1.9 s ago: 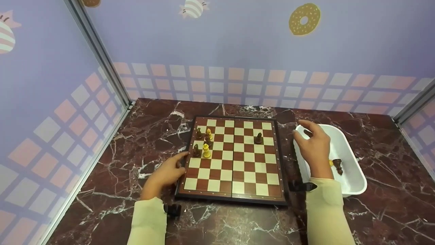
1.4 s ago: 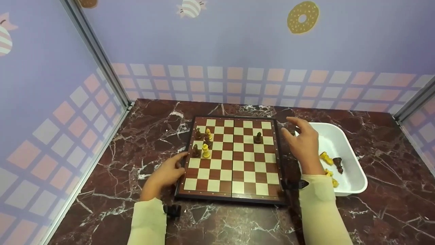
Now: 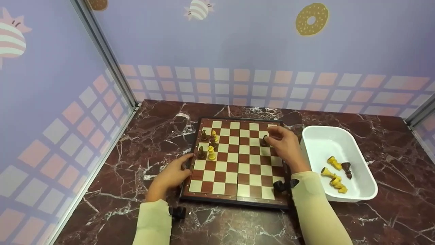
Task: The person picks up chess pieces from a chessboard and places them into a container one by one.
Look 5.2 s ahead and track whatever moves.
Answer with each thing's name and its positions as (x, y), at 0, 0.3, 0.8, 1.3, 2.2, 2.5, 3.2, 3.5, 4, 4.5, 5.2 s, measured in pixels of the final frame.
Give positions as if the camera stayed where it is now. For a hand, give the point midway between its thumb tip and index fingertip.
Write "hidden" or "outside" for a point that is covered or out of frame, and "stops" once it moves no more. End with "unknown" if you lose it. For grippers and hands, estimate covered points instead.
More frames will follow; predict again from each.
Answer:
dark brown chess piece: (264, 141) (264, 141) (264, 142) (264, 142) (270, 134) (274, 132) (289, 130) (296, 131) (306, 132) (314, 135) (324, 141)
right hand: (264, 130) (261, 133) (262, 134) (263, 133) (270, 128) (274, 126) (290, 122) (297, 123) (307, 123) (315, 126) (324, 131)

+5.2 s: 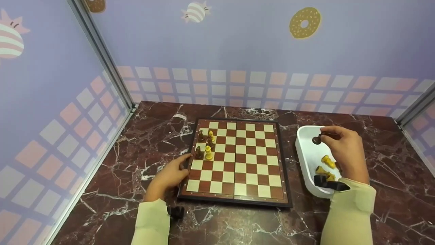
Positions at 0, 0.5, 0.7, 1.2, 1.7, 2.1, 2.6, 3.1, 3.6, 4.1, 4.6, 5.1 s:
dark brown chess piece: (317, 140) (321, 140) (319, 143) (309, 155) stops
right hand: (318, 130) (320, 131) (321, 130) (321, 128) (315, 127) (309, 128) (301, 127) (294, 128) (285, 129) (276, 132) (268, 134) (262, 137)

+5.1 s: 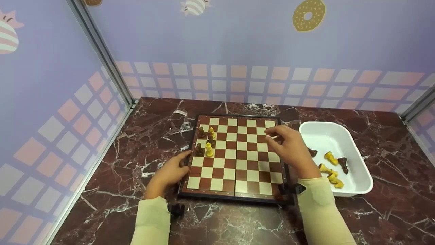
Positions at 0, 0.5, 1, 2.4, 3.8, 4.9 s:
right hand: (264, 134) (257, 137) (244, 140) (213, 139) (204, 141) (205, 141)

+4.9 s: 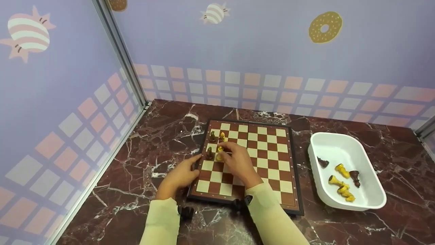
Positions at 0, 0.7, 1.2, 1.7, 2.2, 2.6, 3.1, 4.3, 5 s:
tall yellow chess piece: (219, 154) (221, 149) (235, 144) (249, 140) (260, 137) (266, 136) (275, 134) (294, 132) (310, 129)
right hand: (216, 145) (217, 143) (231, 139) (246, 134) (259, 131) (266, 130) (275, 128) (296, 126) (312, 123)

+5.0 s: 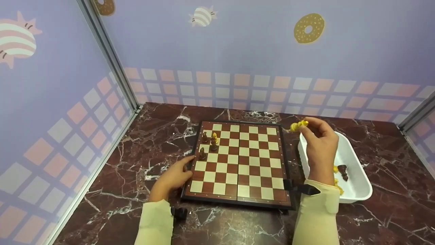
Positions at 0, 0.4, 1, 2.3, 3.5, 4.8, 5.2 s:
tall yellow chess piece: (298, 126) (309, 125) (320, 128) (316, 172) stops
right hand: (299, 120) (310, 119) (321, 121) (329, 123) (304, 119) (281, 120) (275, 122)

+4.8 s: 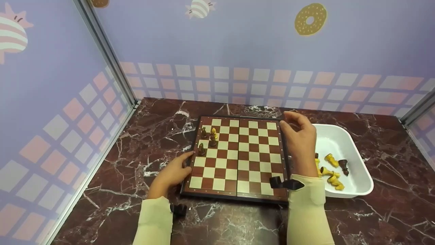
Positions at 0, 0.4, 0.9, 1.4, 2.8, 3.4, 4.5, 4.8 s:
right hand: (281, 115) (275, 116) (267, 118) (258, 120) (227, 127) (218, 129) (207, 132) (207, 132)

